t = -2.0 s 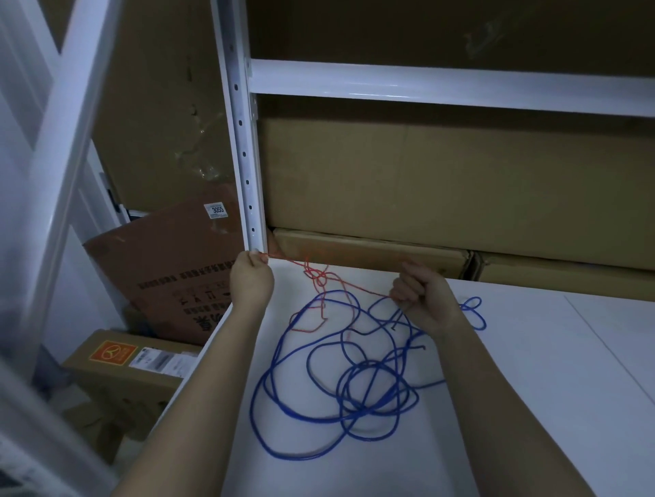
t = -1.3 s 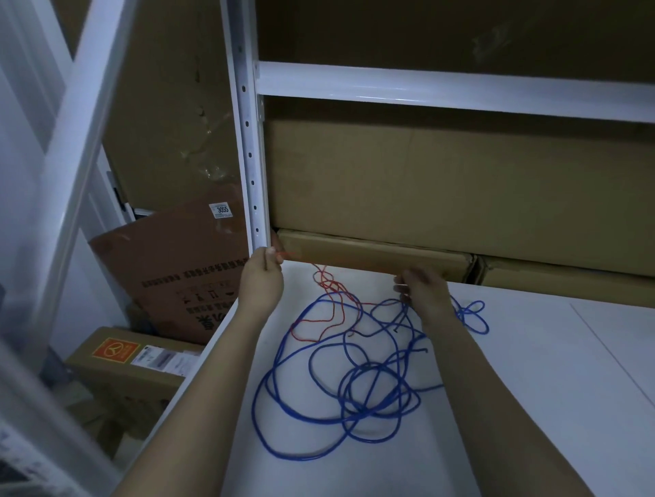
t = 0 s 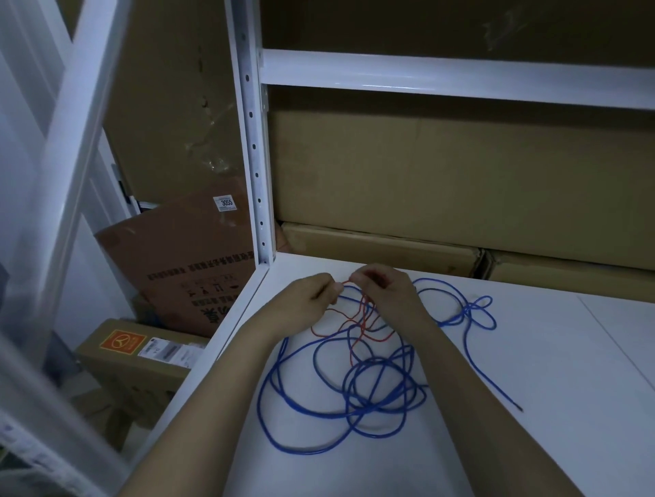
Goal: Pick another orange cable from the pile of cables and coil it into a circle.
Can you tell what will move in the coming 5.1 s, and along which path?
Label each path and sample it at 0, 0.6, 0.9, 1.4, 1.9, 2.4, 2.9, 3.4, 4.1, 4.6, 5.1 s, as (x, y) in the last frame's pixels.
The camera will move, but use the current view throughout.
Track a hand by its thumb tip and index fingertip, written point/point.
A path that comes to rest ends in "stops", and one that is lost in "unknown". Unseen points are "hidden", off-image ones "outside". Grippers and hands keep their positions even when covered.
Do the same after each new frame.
orange cable: (355, 316) (330, 293) (343, 300) (366, 288) (353, 277) (344, 270) (346, 276) (358, 275) (379, 272) (347, 275) (347, 282)
left hand: (340, 279)/(334, 302) (300, 240)/(310, 231) (325, 264)/(328, 255) (343, 288)/(332, 305) (329, 254)/(318, 267) (340, 263)/(331, 283) (343, 264)/(335, 278) (332, 252)/(341, 264) (310, 243)/(323, 260) (350, 262)/(354, 272) (353, 274)/(356, 280)
right hand: (355, 273)/(350, 281) (333, 302)/(328, 306) (338, 299)/(336, 304) (388, 266)/(382, 265) (377, 266)/(373, 288) (360, 262)/(355, 264) (360, 264)/(350, 270) (375, 262)/(365, 270) (399, 250)/(387, 250) (365, 263)/(357, 268) (364, 265)/(361, 273)

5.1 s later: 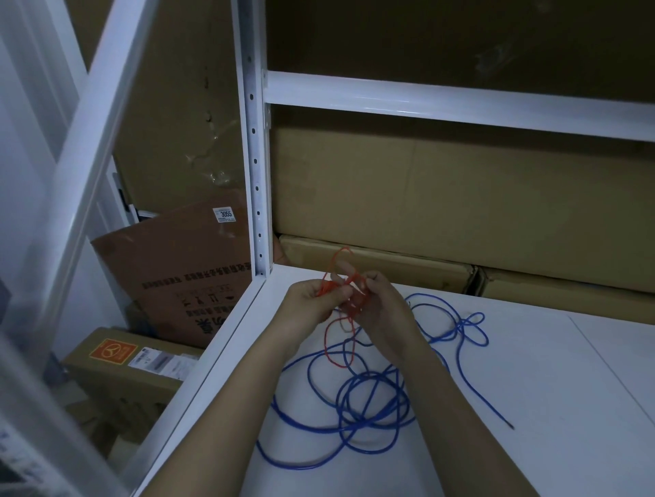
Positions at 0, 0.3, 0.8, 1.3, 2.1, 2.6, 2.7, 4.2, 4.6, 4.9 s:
orange cable: (343, 296) (324, 285) (301, 274) (324, 273) (333, 290) (335, 298) (336, 299) (324, 290) (364, 296) (383, 288)
left hand: (348, 288)/(351, 294) (318, 272)/(320, 287) (298, 261)/(297, 275) (321, 264)/(318, 275) (344, 275)/(337, 281) (343, 286)/(333, 303) (346, 292)/(336, 309) (307, 277)/(298, 286) (295, 263)/(296, 286) (264, 254)/(269, 279)
right hand: (359, 280)/(357, 287) (397, 275)/(400, 283) (366, 280)/(362, 286) (338, 266)/(333, 271) (353, 274)/(341, 288) (358, 282)/(348, 295) (360, 282)/(347, 296) (337, 288)/(340, 256) (394, 272)/(376, 283) (422, 277)/(419, 280)

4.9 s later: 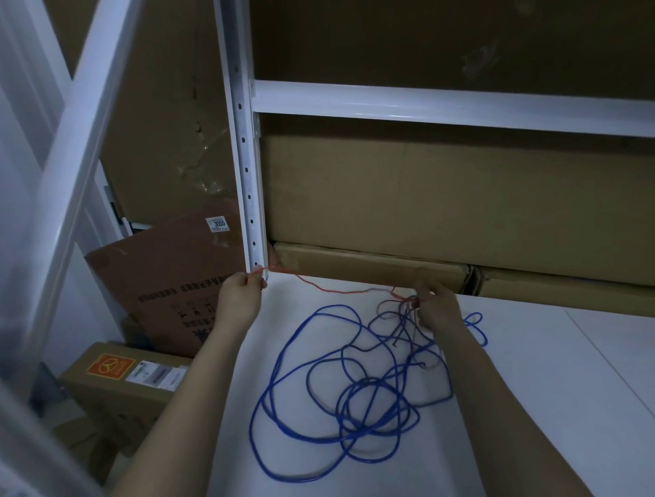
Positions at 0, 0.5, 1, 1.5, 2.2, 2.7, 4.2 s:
orange cable: (379, 293) (324, 281) (301, 290) (332, 297) (306, 290) (331, 323) (311, 285)
left hand: (257, 264)/(264, 289) (319, 273)/(318, 295) (290, 261)/(307, 261) (321, 288)/(337, 308) (301, 282)/(316, 284) (320, 305)/(326, 336) (306, 267)/(325, 267)
right hand: (417, 280)/(415, 283) (335, 290)/(324, 286) (318, 314)/(311, 311) (343, 279)/(340, 282) (318, 336)/(318, 348) (348, 306)/(348, 308) (327, 316)/(315, 317)

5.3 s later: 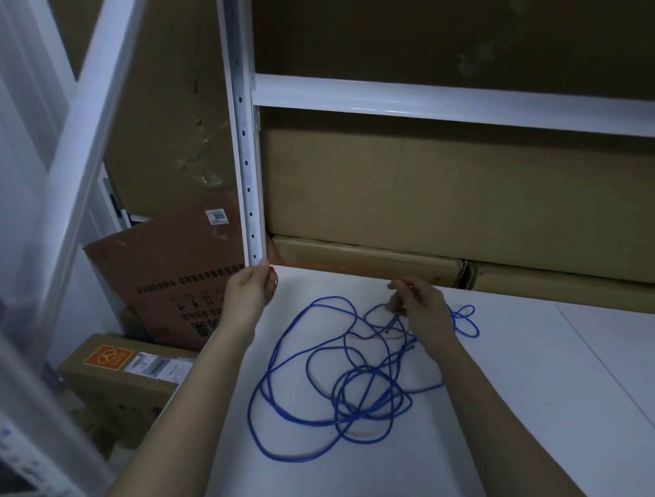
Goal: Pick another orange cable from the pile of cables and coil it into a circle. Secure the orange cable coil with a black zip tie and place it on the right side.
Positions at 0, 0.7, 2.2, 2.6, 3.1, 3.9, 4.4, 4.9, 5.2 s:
orange cable: (273, 279) (287, 273) (351, 323) (353, 312) (346, 310) (339, 359) (375, 446) outside outside
left hand: (267, 259)/(269, 283) (294, 265)/(307, 272) (347, 302)/(352, 333) (340, 291)/(346, 315) (331, 293)/(337, 319) (331, 335)/(328, 344) (377, 413)/(376, 426) outside outside
right hand: (399, 282)/(387, 288) (346, 331)/(336, 330) (359, 306)/(351, 315) (372, 306)/(359, 303) (355, 315)/(340, 297) (351, 349)/(331, 336) (393, 439)/(377, 425) outside outside

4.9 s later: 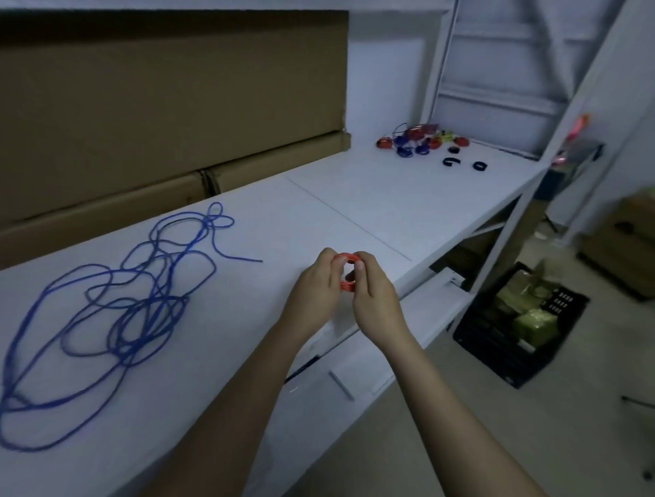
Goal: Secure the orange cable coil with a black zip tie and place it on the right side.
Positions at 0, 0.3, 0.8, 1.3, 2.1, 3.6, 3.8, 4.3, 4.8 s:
orange cable: (348, 272) (448, 226) (490, 180) (491, 149) (462, 138) (476, 146) (473, 143) (471, 146) (484, 149)
black strap tie: (479, 165) (479, 165) (479, 165) (479, 165) (479, 165) (471, 144) (473, 135) (467, 139) (478, 137)
left hand: (340, 255)/(344, 268) (441, 211)/(445, 220) (490, 166)/(490, 182) (459, 148)/(457, 152) (454, 148)/(449, 146) (467, 136)/(471, 149) (478, 124)/(476, 136) (467, 140)/(470, 142) (478, 141)/(479, 148)
right hand: (358, 258)/(343, 262) (458, 214)/(443, 216) (497, 172)/(486, 175) (497, 141)/(491, 143) (461, 132)/(461, 133) (473, 139)/(468, 141) (472, 136)/(467, 136) (473, 139)/(462, 139) (478, 141)/(481, 136)

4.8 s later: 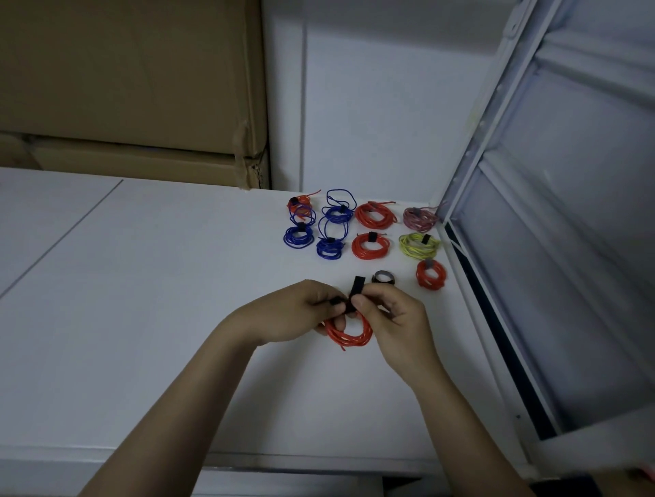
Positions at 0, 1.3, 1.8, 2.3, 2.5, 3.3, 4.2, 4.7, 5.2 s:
orange cable: (348, 326) (347, 315) (357, 312) (366, 319) (363, 320) (368, 290) (366, 292) (366, 312) (410, 307)
black strap tie: (354, 293) (352, 291) (369, 293) (371, 275) (368, 277) (372, 273) (368, 278) (367, 289) (403, 289)
left hand: (343, 302)/(352, 314) (344, 278)/(349, 308) (353, 273)/(375, 285) (360, 286)/(369, 309) (357, 288)/(372, 309) (376, 277)/(364, 259) (359, 285)/(361, 275) (367, 295)/(374, 289) (410, 288)/(408, 287)
right hand: (355, 300)/(351, 295) (363, 295)/(352, 289) (378, 295)/(366, 287) (373, 272)/(370, 274) (368, 273)/(369, 278) (375, 260)/(367, 259) (373, 276)/(365, 266) (374, 293)/(382, 280) (424, 301)/(412, 287)

